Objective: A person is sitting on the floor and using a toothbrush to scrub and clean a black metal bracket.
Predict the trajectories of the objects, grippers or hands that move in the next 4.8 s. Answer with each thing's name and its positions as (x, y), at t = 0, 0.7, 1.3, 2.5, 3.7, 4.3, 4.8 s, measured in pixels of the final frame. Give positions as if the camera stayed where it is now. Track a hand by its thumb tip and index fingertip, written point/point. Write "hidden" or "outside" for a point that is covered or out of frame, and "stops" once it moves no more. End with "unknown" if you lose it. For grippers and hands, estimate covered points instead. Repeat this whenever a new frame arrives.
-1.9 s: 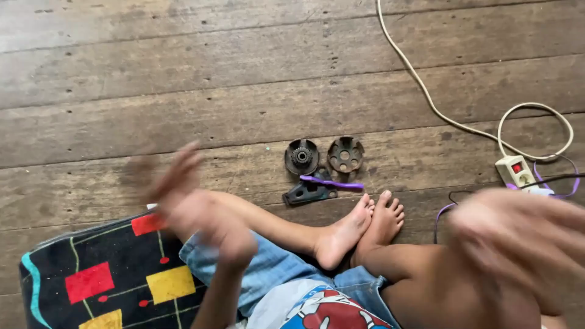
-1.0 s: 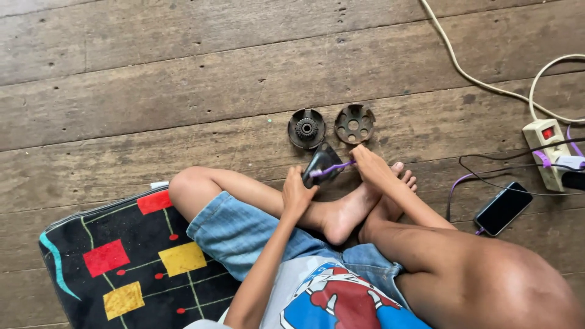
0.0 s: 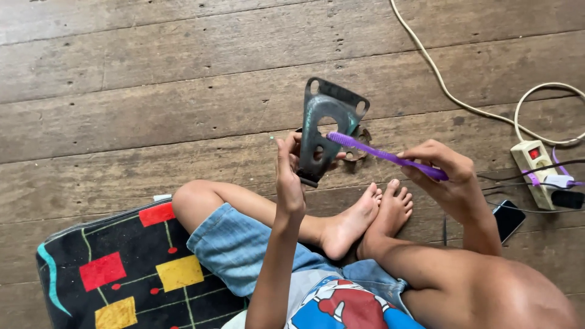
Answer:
black metal bracket: (325, 126) (335, 150) (332, 163) (335, 167) (379, 166) (372, 166) (367, 170)
purple toothbrush: (386, 156) (371, 182) (390, 155) (389, 159) (440, 176) (459, 158) (414, 180)
left hand: (277, 139)/(314, 141) (271, 166)/(319, 164) (267, 176)/(317, 177) (278, 177)/(323, 178) (311, 166)/(356, 171) (304, 170)/(349, 172) (305, 171)/(348, 177)
right hand: (403, 175)/(402, 160) (396, 191)/(386, 175) (405, 178)/(401, 160) (397, 184)/(384, 164) (436, 201)/(424, 179) (441, 197)/(434, 173) (422, 200)/(407, 179)

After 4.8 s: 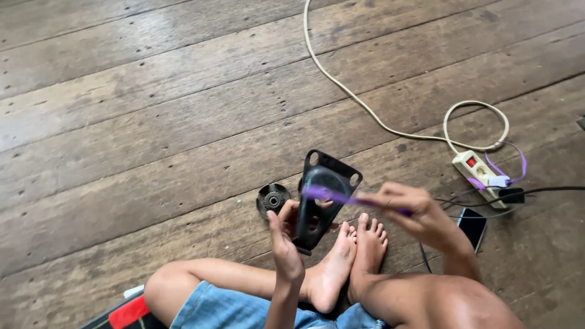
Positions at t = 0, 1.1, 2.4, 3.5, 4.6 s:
black metal bracket: (322, 199) (299, 189) (303, 188) (303, 185) (343, 186)
purple toothbrush: (356, 202) (340, 182) (340, 184) (345, 177) (394, 168)
left hand: (267, 213)/(309, 209) (250, 207)/(290, 200) (253, 205)/(290, 200) (253, 203)/(292, 198) (284, 198)/(326, 198)
right hand: (378, 215)/(360, 199) (359, 199)/(342, 182) (356, 204)/(340, 188) (360, 199)/(343, 182) (410, 193)/(400, 177)

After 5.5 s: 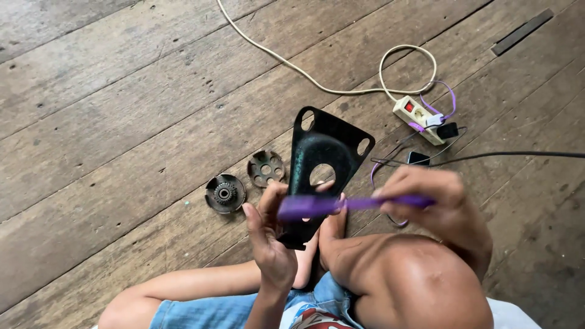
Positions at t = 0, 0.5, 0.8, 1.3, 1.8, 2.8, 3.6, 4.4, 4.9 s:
black metal bracket: (321, 175) (321, 176) (324, 179) (305, 183) (287, 174) (291, 185) (289, 183) (255, 183) (250, 178)
purple toothbrush: (356, 203) (364, 195) (351, 213) (352, 173) (312, 217) (337, 164) (321, 170) (287, 175) (285, 169)
left hand: (242, 205)/(300, 195) (239, 211)/(302, 200) (243, 213)/(303, 201) (229, 221)/(284, 200) (206, 218)/(260, 191) (215, 225)/(271, 201) (215, 229)/(266, 198) (186, 232)/(241, 204) (183, 231)/(241, 203)
right hand: (387, 208)/(383, 190) (390, 205)/(388, 191) (383, 210)/(379, 194) (375, 196)/(371, 183) (350, 205)/(344, 196) (358, 173)/(367, 161) (342, 173)/(352, 168) (309, 167)/(314, 160) (305, 159)/(313, 153)

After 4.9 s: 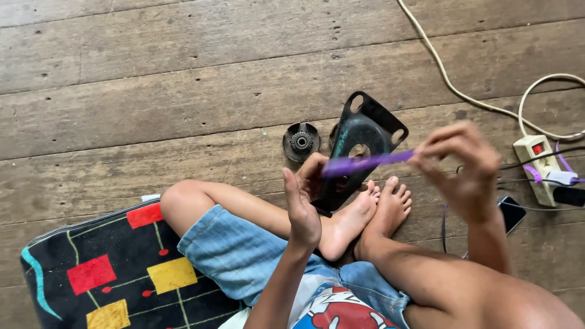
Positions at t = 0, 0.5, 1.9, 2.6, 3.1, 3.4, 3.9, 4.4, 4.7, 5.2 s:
black metal bracket: (358, 152) (362, 162) (324, 163) (360, 178) (370, 173) (363, 176) (391, 169) (408, 173) (420, 182) (425, 180)
purple toothbrush: (386, 159) (411, 138) (399, 183) (413, 198) (403, 184) (404, 149) (407, 182) (429, 178) (443, 174) (465, 169)
left hand: (281, 171)/(337, 170) (343, 185)/(343, 185) (299, 182)/(303, 177) (322, 192)/(338, 192) (319, 186)/(354, 185) (305, 188)/(346, 188) (311, 183)/(366, 181) (328, 185)/(384, 183) (344, 187)/(398, 192) (343, 193)/(402, 189)
right hand: (411, 158)/(424, 156) (431, 143)/(447, 145) (426, 174)/(441, 177) (448, 170)/(454, 181) (440, 154)/(449, 169) (429, 130)/(443, 144) (453, 144)/(468, 163) (473, 151)/(482, 174) (485, 154)/(496, 176) (497, 154)/(513, 178)

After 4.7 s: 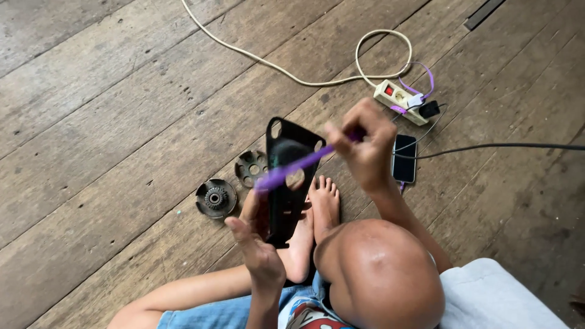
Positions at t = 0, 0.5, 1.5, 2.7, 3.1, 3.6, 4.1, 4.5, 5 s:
black metal bracket: (291, 178) (293, 175) (296, 174) (296, 174) (292, 172) (279, 169) (314, 164) (264, 183) (259, 191)
purple toothbrush: (309, 159) (321, 147) (326, 144) (321, 142) (320, 143) (304, 165) (344, 142) (295, 184) (304, 148)
left hand: (226, 223)/(282, 194) (227, 229)/(285, 190) (231, 228)/(287, 191) (228, 222)/(292, 189) (225, 222)/(278, 183) (231, 218)/(274, 184) (251, 211)/(308, 186) (203, 240)/(256, 201) (199, 248)/(259, 211)
right hand: (326, 128)/(345, 140) (333, 124)/(354, 136) (341, 118)/(359, 135) (331, 122)/(347, 136) (334, 124)/(350, 139) (326, 131)/(341, 143) (353, 125)/(368, 142) (308, 138)/(329, 146) (309, 127)/(329, 139)

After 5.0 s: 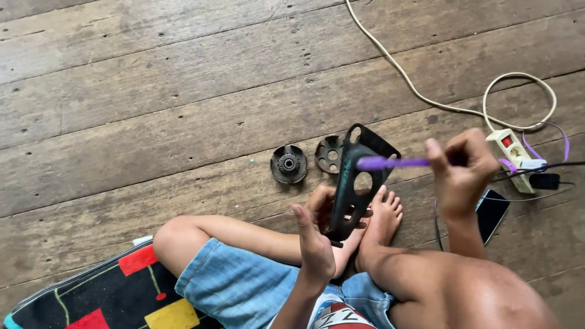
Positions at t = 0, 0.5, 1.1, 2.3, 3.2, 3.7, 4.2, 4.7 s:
black metal bracket: (360, 183) (380, 190) (374, 200) (344, 195) (342, 196) (327, 191) (325, 190) (340, 196)
purple toothbrush: (409, 163) (398, 194) (387, 201) (372, 192) (366, 196) (356, 197) (352, 196) (378, 202)
left hand: (292, 208)/(349, 201) (346, 215)/(366, 208) (359, 223)/(361, 221) (332, 209)/(331, 205) (330, 208)/(329, 210) (314, 201)/(319, 204) (313, 202)/(316, 205) (322, 207)/(328, 208)
right hand: (424, 144)/(441, 164) (421, 162)/(434, 179) (408, 162)/(410, 174) (391, 171)/(402, 180) (378, 191)/(380, 185) (370, 195)/(368, 191) (369, 188)/(367, 184) outside

